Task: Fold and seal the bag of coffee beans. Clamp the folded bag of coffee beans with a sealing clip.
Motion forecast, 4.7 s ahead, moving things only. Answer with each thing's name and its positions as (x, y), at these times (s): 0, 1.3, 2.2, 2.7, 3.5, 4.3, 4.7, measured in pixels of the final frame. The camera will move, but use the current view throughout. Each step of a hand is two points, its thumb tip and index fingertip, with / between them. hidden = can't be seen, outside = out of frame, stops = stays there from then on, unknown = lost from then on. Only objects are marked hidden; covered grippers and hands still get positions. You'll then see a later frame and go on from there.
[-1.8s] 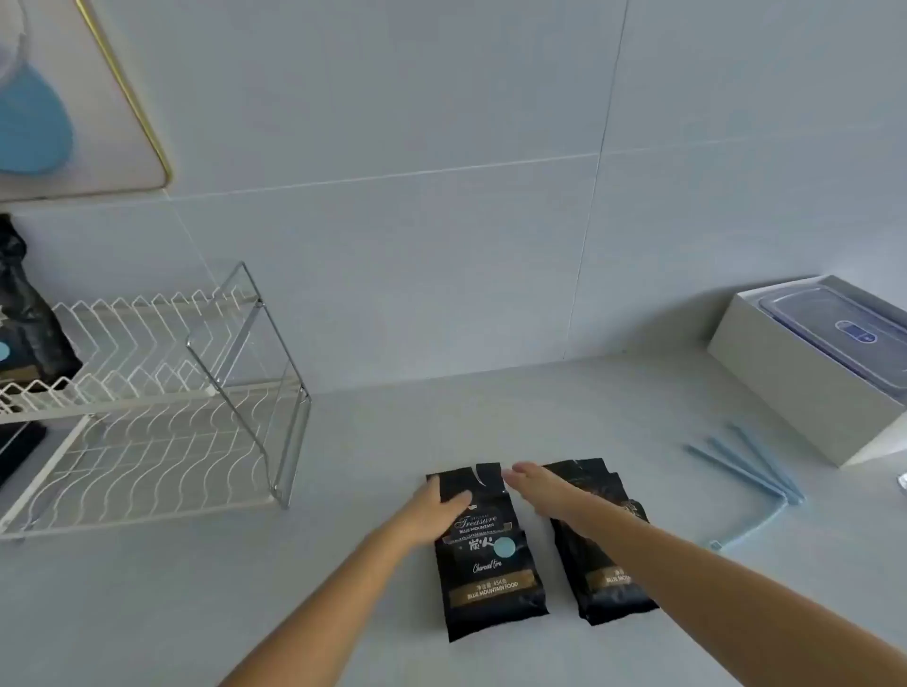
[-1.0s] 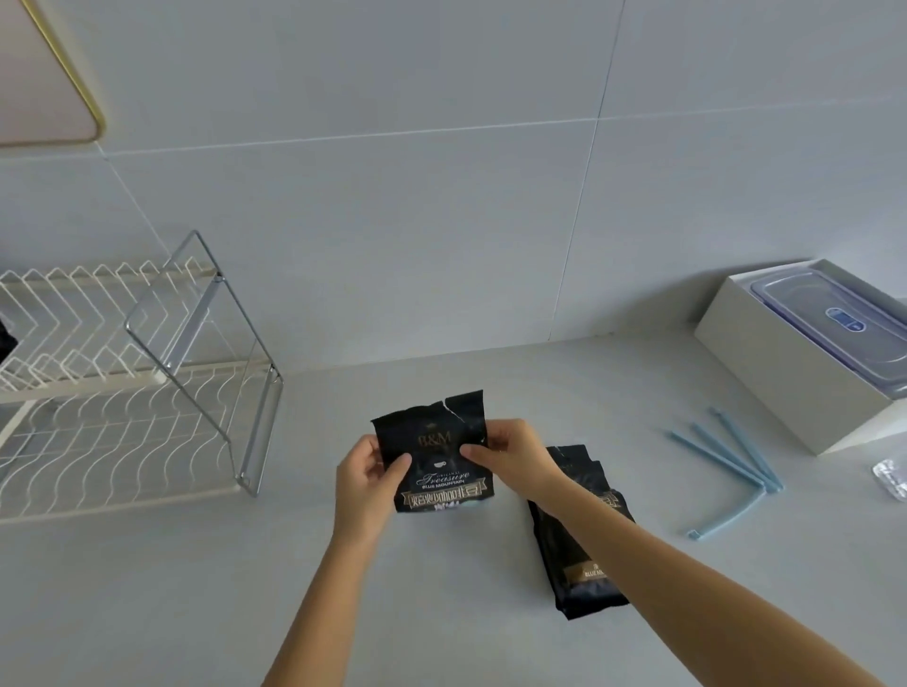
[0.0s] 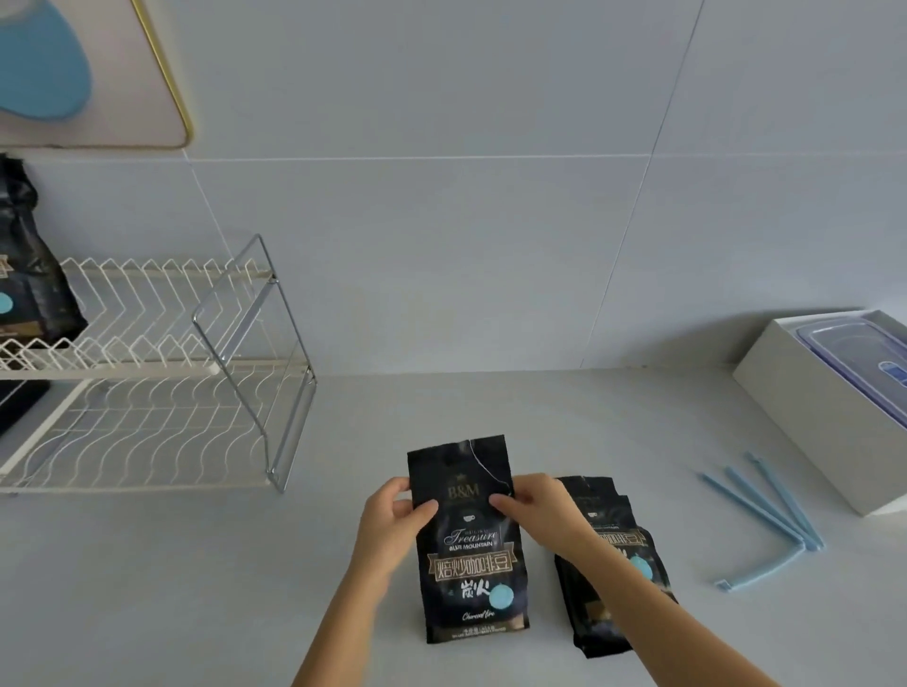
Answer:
black coffee bean bag: (469, 550) (486, 539) (503, 556) stops
light blue sealing clip: (772, 540) (772, 540) (729, 566) (718, 571) (534, 532) (496, 524) (488, 528)
left hand: (434, 501)/(429, 486) (465, 531)/(463, 514) (483, 537)/(481, 534) (485, 536)/(482, 531) stops
right hand: (490, 496)/(513, 517) (527, 511)/(521, 514) (720, 598)/(720, 561) (748, 610)/(742, 602) (571, 539)/(565, 534) (535, 529)/(539, 507) (508, 534)/(500, 492)

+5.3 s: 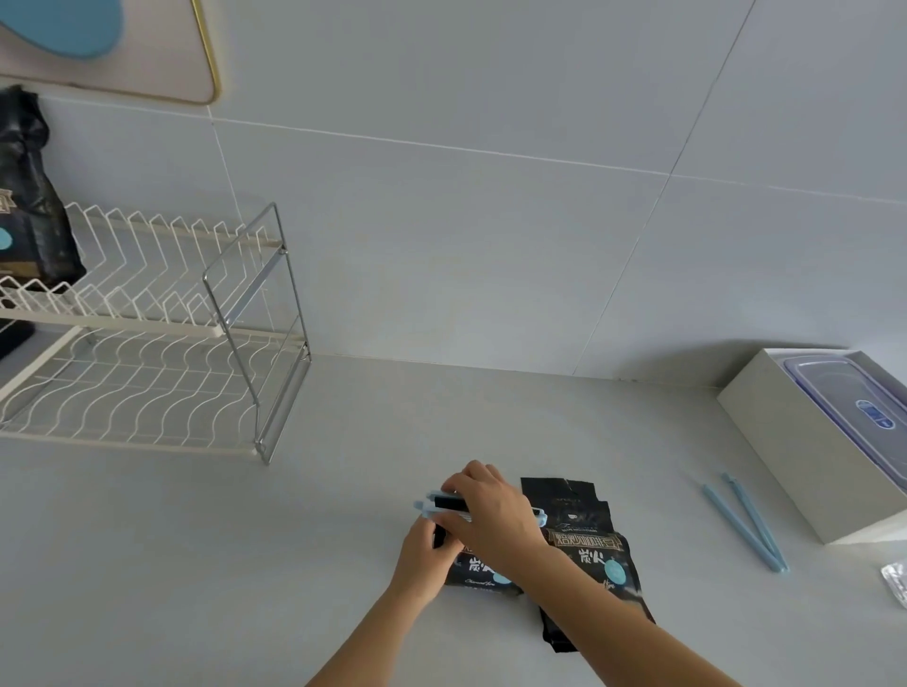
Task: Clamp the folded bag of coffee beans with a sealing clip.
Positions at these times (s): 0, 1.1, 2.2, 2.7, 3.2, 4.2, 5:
black coffee bean bag: (468, 564) (465, 570) (462, 562) (461, 565) (457, 564) (468, 561) (488, 561)
light blue sealing clip: (475, 510) (471, 509) (486, 522) (486, 526) (487, 524) (490, 526) (450, 516)
left hand: (462, 530)/(466, 533) (461, 536)/(458, 542) (429, 507)/(439, 507) (437, 506)/(452, 513) (436, 503)/(446, 511) (436, 496)/(452, 512) (443, 503)/(462, 515)
right hand: (432, 505)/(443, 487) (427, 503)/(433, 502) (430, 511)/(445, 509) (433, 517)/(453, 513) (434, 515)/(445, 510) (445, 496)/(449, 498) (464, 504)/(463, 503)

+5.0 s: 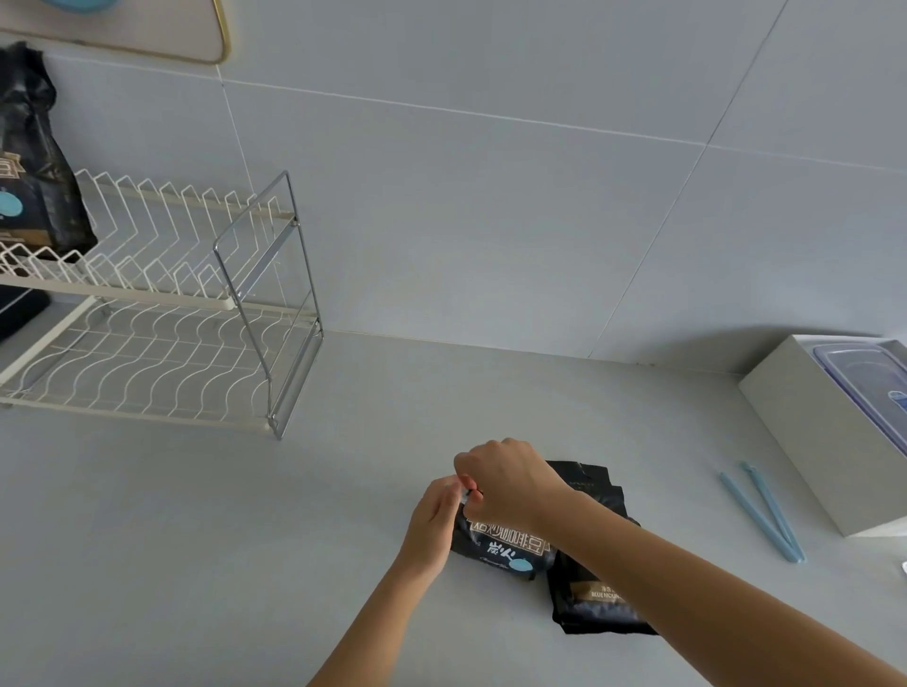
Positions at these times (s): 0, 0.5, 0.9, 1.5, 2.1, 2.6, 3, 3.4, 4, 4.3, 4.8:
light blue sealing clip: (466, 497) (473, 507) (479, 515) (489, 528) (497, 526) (500, 522) (500, 519) (485, 510) (480, 523) stops
left hand: (457, 483)/(475, 495) (457, 483)/(479, 493) (447, 474)/(469, 471) (429, 499)/(463, 489) (516, 529)/(515, 516) (516, 519)/(509, 518) (516, 518)/(517, 510) (505, 508)/(510, 505) (506, 510)/(514, 508) (501, 497)/(506, 501) (516, 514)/(518, 500)
right hand: (478, 485)/(477, 484) (456, 495)/(463, 490) (455, 480)/(464, 487) (470, 475)/(468, 485) (528, 493)/(505, 509) (527, 483)/(498, 492) (514, 486)/(491, 498) (529, 504)/(502, 495) (526, 502)/(527, 489) (527, 508)/(533, 495) (517, 513)/(496, 501)

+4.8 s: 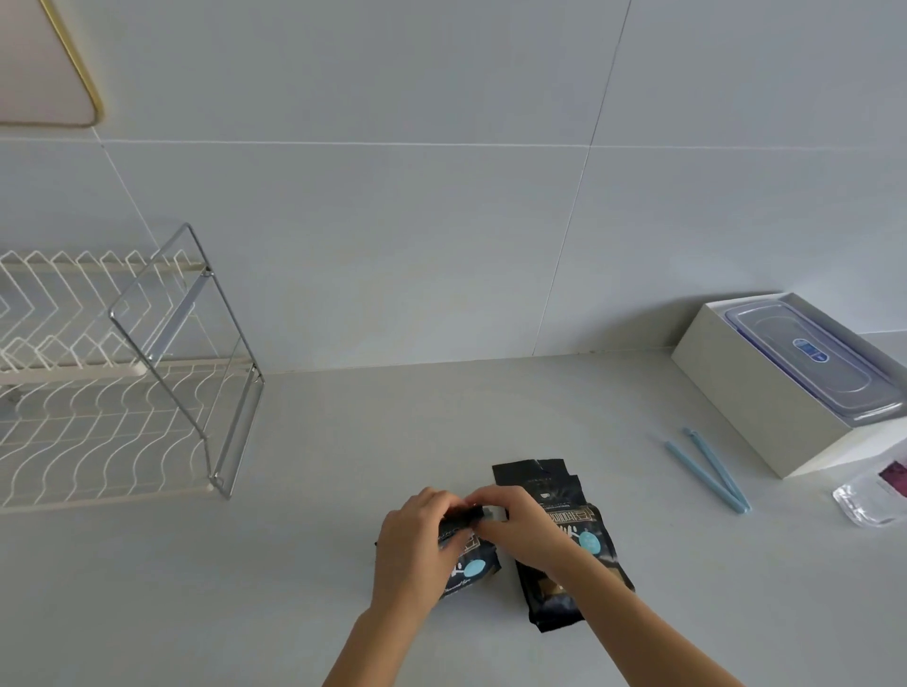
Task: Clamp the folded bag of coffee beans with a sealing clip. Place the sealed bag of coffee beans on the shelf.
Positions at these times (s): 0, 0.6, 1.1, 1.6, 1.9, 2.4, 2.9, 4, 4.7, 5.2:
black coffee bean bag: (465, 552) (452, 556) (432, 561) (432, 556) (439, 552) (436, 526) (423, 461) (74, 280) (35, 294) (37, 291)
light blue sealing clip: (435, 541) (437, 537) (421, 545) (428, 542) (428, 543) (431, 502) (415, 436) (23, 232) outside outside
left hand: (472, 526)/(472, 511) (455, 526)/(454, 525) (411, 541)/(406, 542) (405, 538)/(415, 529) (403, 538)/(415, 528) (380, 512)/(397, 530) (391, 461)/(399, 442) outside outside outside
right hand: (475, 523)/(452, 516) (447, 534)/(436, 519) (404, 531)/(417, 521) (413, 511)/(419, 518) (414, 515)/(415, 517) (490, 484)/(475, 500) (472, 438)/(458, 448) (110, 230)/(76, 239) outside outside/(10, 221)

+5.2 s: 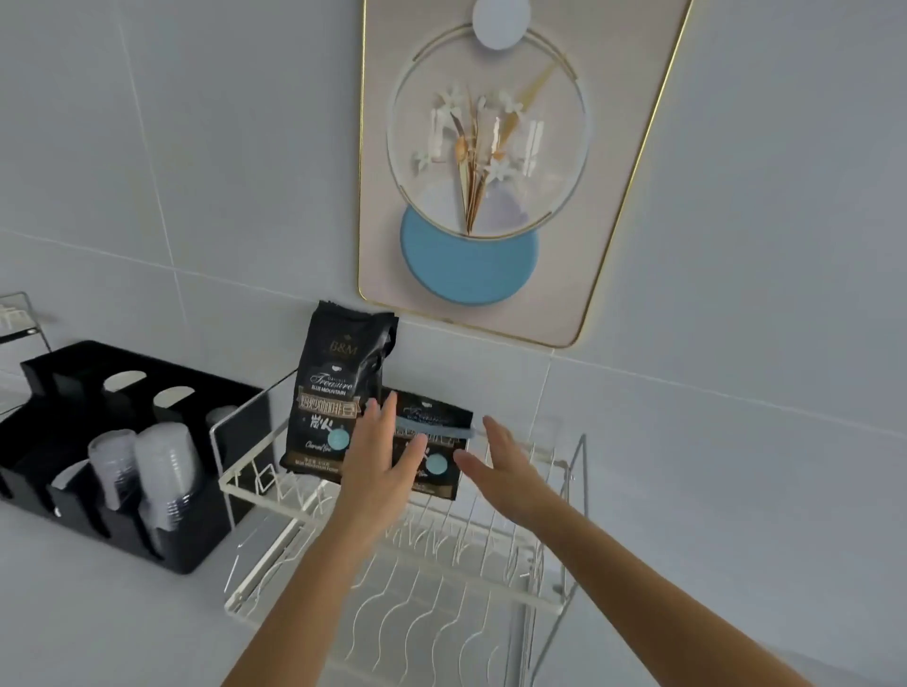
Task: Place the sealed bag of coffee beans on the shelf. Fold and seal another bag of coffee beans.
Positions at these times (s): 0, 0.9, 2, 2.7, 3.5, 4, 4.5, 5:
left hand: (423, 430)/(393, 388) outside outside outside outside outside outside outside
right hand: (457, 448)/(480, 418) outside outside outside outside outside outside outside

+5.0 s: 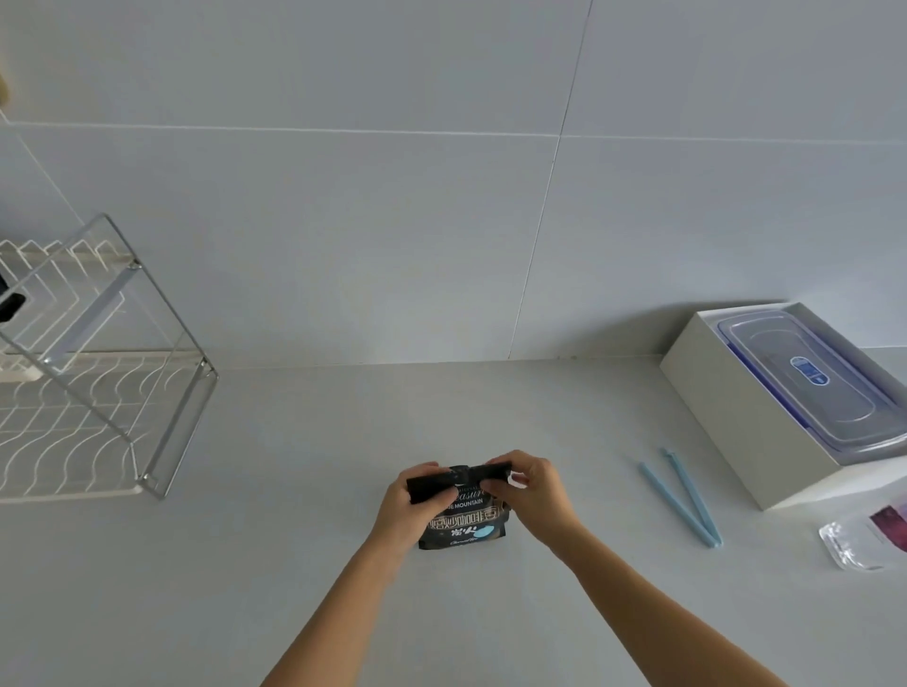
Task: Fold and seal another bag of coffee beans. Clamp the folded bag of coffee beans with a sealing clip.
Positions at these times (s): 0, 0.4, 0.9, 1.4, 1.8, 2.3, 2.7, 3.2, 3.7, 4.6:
black coffee bean bag: (462, 510) (461, 505) (464, 506) (487, 545) (485, 546) (486, 548) (486, 550) (479, 546) (466, 564) (470, 563)
light blue sealing clip: (685, 500) (685, 500) (671, 496) (576, 468) (544, 491) (515, 508) (491, 517) (471, 505) (474, 516) (468, 523)
left hand: (455, 491)/(450, 473) (454, 486)/(444, 474) (455, 485)/(444, 476) (477, 526)/(469, 512) (479, 526)/(471, 508) (480, 524)/(471, 506) (482, 525)/(478, 508) (481, 516)/(481, 502) (455, 533)/(459, 530) (433, 538)/(432, 532)
right hand: (486, 485)/(482, 475) (514, 481)/(500, 457) (671, 542)/(681, 517) (598, 509)/(597, 508) (566, 509)/(561, 503) (543, 520)/(550, 502) (516, 521)/(521, 489) (498, 512)/(487, 488) (422, 520)/(422, 501) (416, 515)/(417, 510)

